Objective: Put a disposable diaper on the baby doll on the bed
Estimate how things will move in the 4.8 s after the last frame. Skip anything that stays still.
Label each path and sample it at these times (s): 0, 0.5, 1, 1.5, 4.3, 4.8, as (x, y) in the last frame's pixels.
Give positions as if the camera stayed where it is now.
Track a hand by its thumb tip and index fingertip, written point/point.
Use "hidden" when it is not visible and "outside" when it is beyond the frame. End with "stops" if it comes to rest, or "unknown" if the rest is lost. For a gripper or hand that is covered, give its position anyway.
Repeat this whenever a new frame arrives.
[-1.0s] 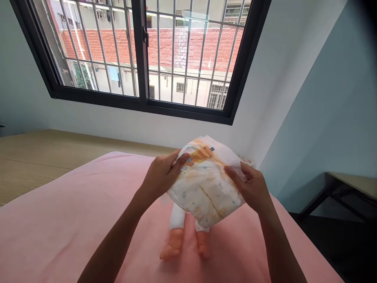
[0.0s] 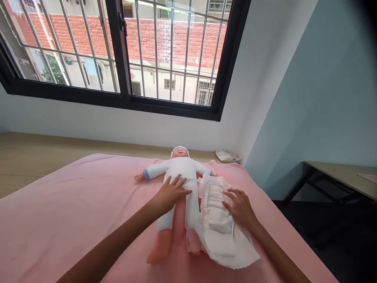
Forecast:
baby doll in white outfit: (181, 182) (181, 182) (181, 181) (163, 164) (171, 168) (169, 169)
white diaper with orange print: (220, 220) (218, 217) (222, 220) (213, 207) hidden hidden
left hand: (176, 193)/(194, 193) (190, 220)/(199, 209) (196, 227)/(211, 221) (161, 173)/(166, 162) (172, 189)/(178, 177) (170, 189)/(174, 177)
right hand: (226, 201)/(223, 194) (199, 201)/(194, 202) (206, 198)/(212, 186) (199, 188)/(199, 183) unknown

